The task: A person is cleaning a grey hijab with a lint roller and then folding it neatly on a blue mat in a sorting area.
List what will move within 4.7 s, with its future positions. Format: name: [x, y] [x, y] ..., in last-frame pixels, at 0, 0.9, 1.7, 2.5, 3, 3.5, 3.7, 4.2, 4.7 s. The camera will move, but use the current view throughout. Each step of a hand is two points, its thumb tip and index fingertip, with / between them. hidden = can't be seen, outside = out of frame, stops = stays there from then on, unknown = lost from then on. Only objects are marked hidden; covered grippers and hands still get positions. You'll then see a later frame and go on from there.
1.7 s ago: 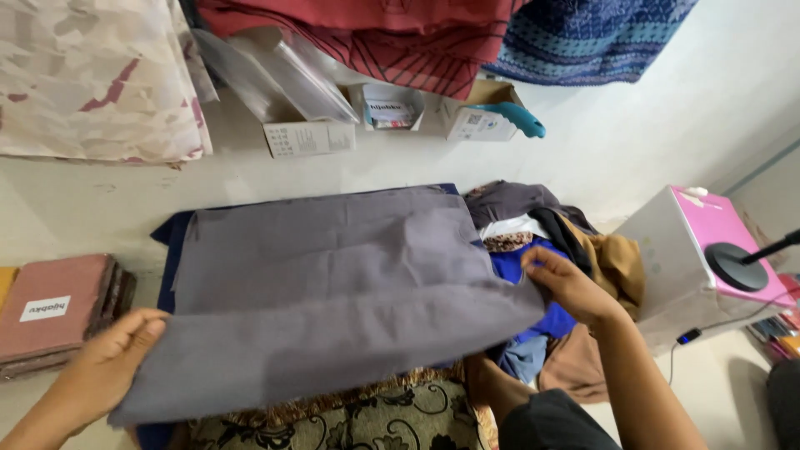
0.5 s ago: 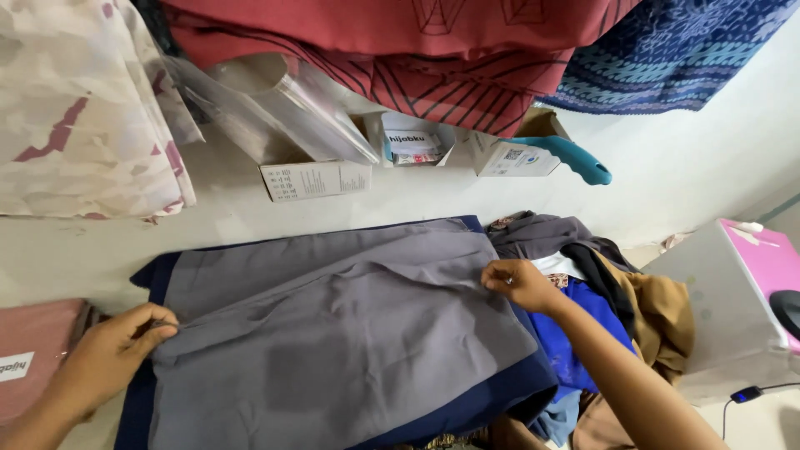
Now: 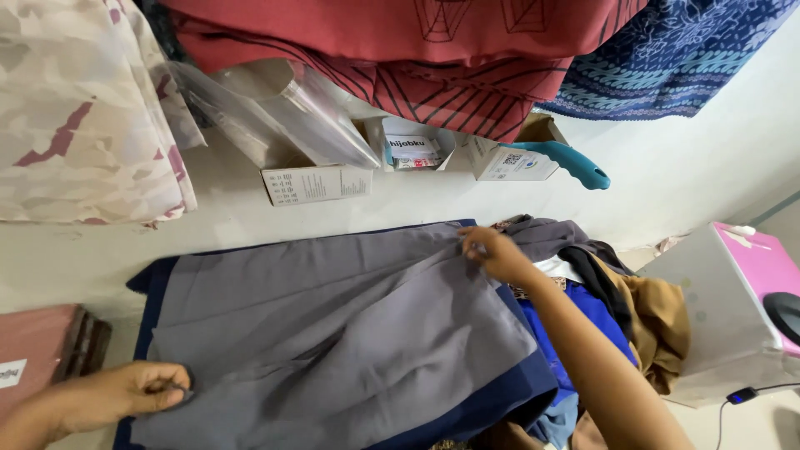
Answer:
grey hijab: [338, 344] [330, 344] [333, 344] [345, 319] [342, 340] [357, 357] [344, 357] [337, 344] [343, 341]
left hand: [182, 396]/[176, 409] [164, 313]/[161, 311] [159, 282]/[161, 285] [213, 283]/[204, 286] [186, 316]/[175, 322] [247, 379]/[245, 373] [194, 331]/[196, 331] [184, 270]/[185, 272] [181, 258]/[184, 257]
right hand: [477, 258]/[467, 255] [461, 240]/[458, 234] [475, 224]/[472, 219] [454, 246]/[455, 247] [468, 281]/[470, 281] [476, 312]/[478, 303] [478, 308]/[477, 297] [476, 303]/[472, 293] [471, 307]/[471, 298]

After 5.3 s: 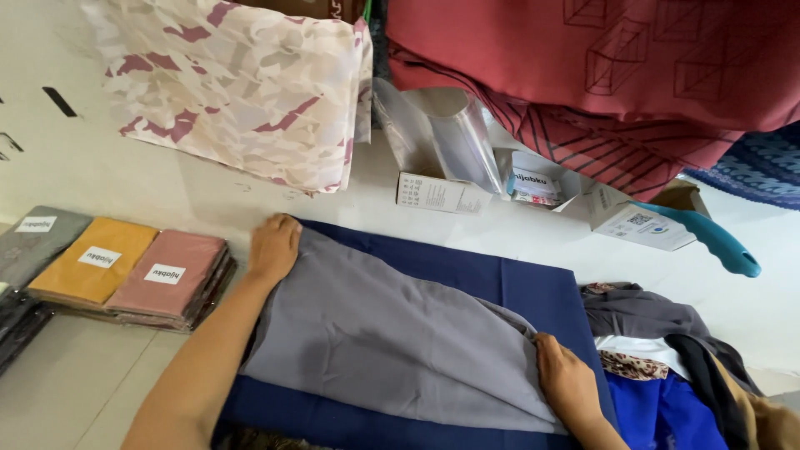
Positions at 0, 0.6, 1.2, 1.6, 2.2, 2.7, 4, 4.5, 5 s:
grey hijab: [394, 340] [395, 342] [411, 349] [409, 425] outside outside [418, 359] [409, 393] [409, 393]
teal lint roller: [709, 234] [709, 234] [709, 234] [709, 234] [709, 234] [709, 234] [709, 234] [709, 234] [666, 223]
left hand: [296, 230]/[295, 225] [295, 222]/[293, 221] [320, 280]/[318, 280] [292, 377]/[291, 384] [269, 434]/[258, 432] outside [303, 222]/[296, 230] [276, 241]/[267, 238] [312, 308]/[313, 272]
right hand: [541, 352]/[542, 341] [538, 348]/[541, 339] [544, 345]/[545, 348] [577, 427]/[576, 425] outside outside [576, 280]/[576, 284] [723, 285]/[715, 283] [657, 241]/[677, 217]

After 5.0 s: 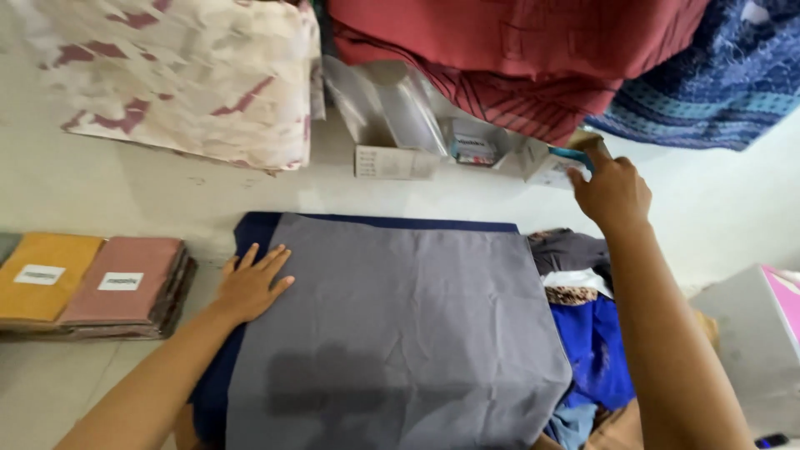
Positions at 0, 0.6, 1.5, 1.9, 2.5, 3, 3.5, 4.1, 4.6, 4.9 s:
teal lint roller: [578, 156] [426, 326] [330, 319] [363, 312] [338, 266] [416, 316] [396, 255] [455, 273] [482, 294] [536, 357]
left hand: [290, 283]/[285, 251] [288, 355]/[281, 312] [270, 367]/[242, 327] [272, 366]/[243, 324] [273, 365]/[246, 324] [296, 313]/[278, 286] [304, 310]/[288, 280] stops
right hand: [574, 174]/[587, 152] [479, 346]/[457, 320] [369, 334]/[355, 310] [394, 322]/[388, 299] [368, 282]/[362, 258] [442, 323]/[443, 313] [422, 275]/[415, 259] [478, 287]/[472, 271] [509, 303]/[503, 286] [566, 357]/[558, 354]

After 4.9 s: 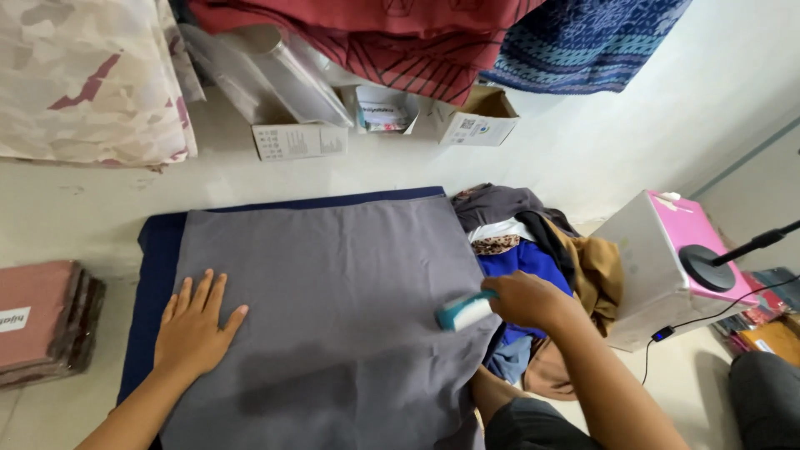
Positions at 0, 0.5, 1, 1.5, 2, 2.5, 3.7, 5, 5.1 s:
grey hijab: [328, 328] [328, 328] [328, 328] [328, 328] [329, 341] [341, 367] [335, 327] [318, 333] [318, 333]
teal lint roller: [470, 309] [423, 192] [486, 274] [525, 84] [517, 122] [517, 122] [517, 122] [487, 106] [487, 105]
left hand: [242, 311]/[216, 278] [240, 306]/[215, 274] [221, 302]/[198, 266] [182, 321]/[177, 300] [152, 391]/[164, 409] [180, 449]/[170, 441] [96, 203]/[104, 214] [183, 287]/[160, 265] [198, 317]/[184, 288]
right hand: [498, 303]/[491, 302] [440, 207]/[441, 192] [519, 271]/[502, 253] [535, 110]/[537, 93] [521, 229]/[508, 243] [493, 352]/[486, 346] [503, 171]/[499, 177] [500, 125]/[503, 95] [508, 127]/[512, 103]

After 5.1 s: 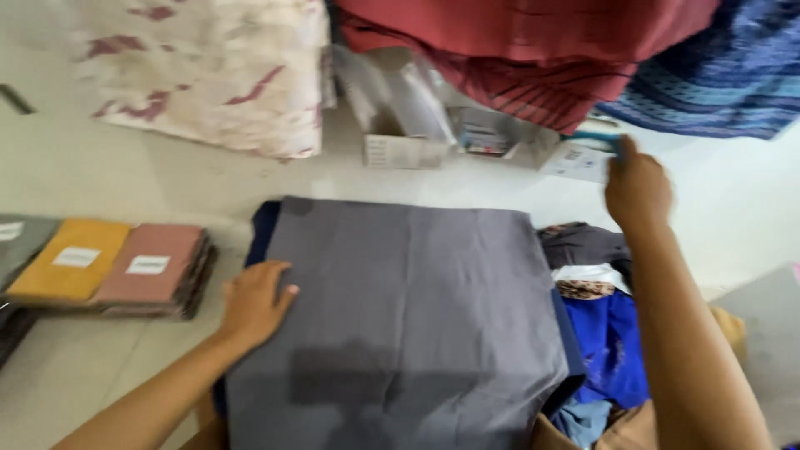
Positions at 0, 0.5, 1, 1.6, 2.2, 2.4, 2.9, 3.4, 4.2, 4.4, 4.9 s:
teal lint roller: [598, 139] [385, 306] [278, 244] [422, 281] [446, 300] [501, 368] [448, 218] [518, 339] [510, 242] [544, 313] [639, 157]
left hand: [291, 291]/[285, 265] [279, 324]/[265, 290] [276, 326]/[258, 291] [281, 330]/[262, 294] [278, 334]/[263, 298] [278, 336]/[263, 299] [276, 336]/[260, 301] [274, 337]/[259, 301] [276, 336]/[261, 298] [275, 337]/[261, 301] [275, 325]/[259, 288]
right hand: [614, 165]/[622, 141] [432, 319]/[415, 297] [310, 254]/[300, 235] [455, 284]/[448, 271] [479, 301]/[465, 288] [536, 360]/[517, 346] [467, 234]/[466, 219] [551, 335]/[540, 329] [532, 258]/[531, 243] [582, 319]/[563, 304] [668, 206]/[661, 167]

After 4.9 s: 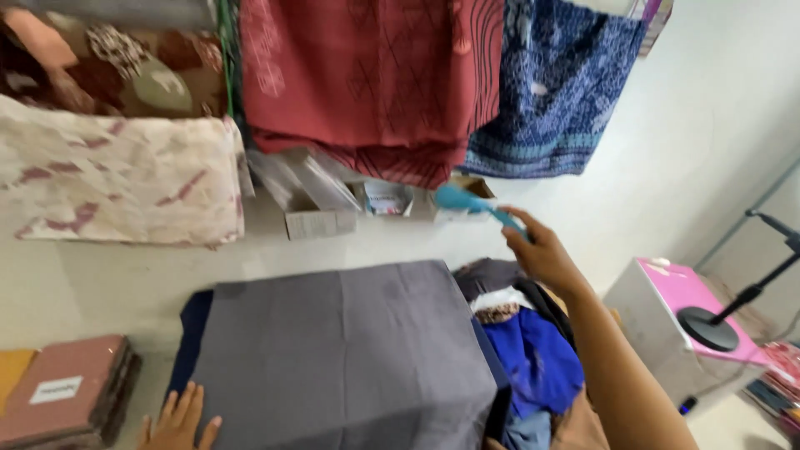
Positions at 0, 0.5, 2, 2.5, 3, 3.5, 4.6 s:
grey hijab: [344, 365] [344, 365] [346, 404] [348, 331] [358, 359] [348, 362] [340, 360]
left hand: [220, 420]/[199, 383] [230, 414]/[205, 384] outside [156, 285]/[164, 284] [220, 297]/[214, 295] [218, 316]/[202, 300] [206, 439]/[183, 446]
right hand: [506, 234]/[497, 209] [517, 198]/[499, 205] [520, 421]/[511, 424] [506, 239]/[503, 239] [460, 262]/[465, 262] [467, 275]/[469, 270] [485, 363]/[491, 363]

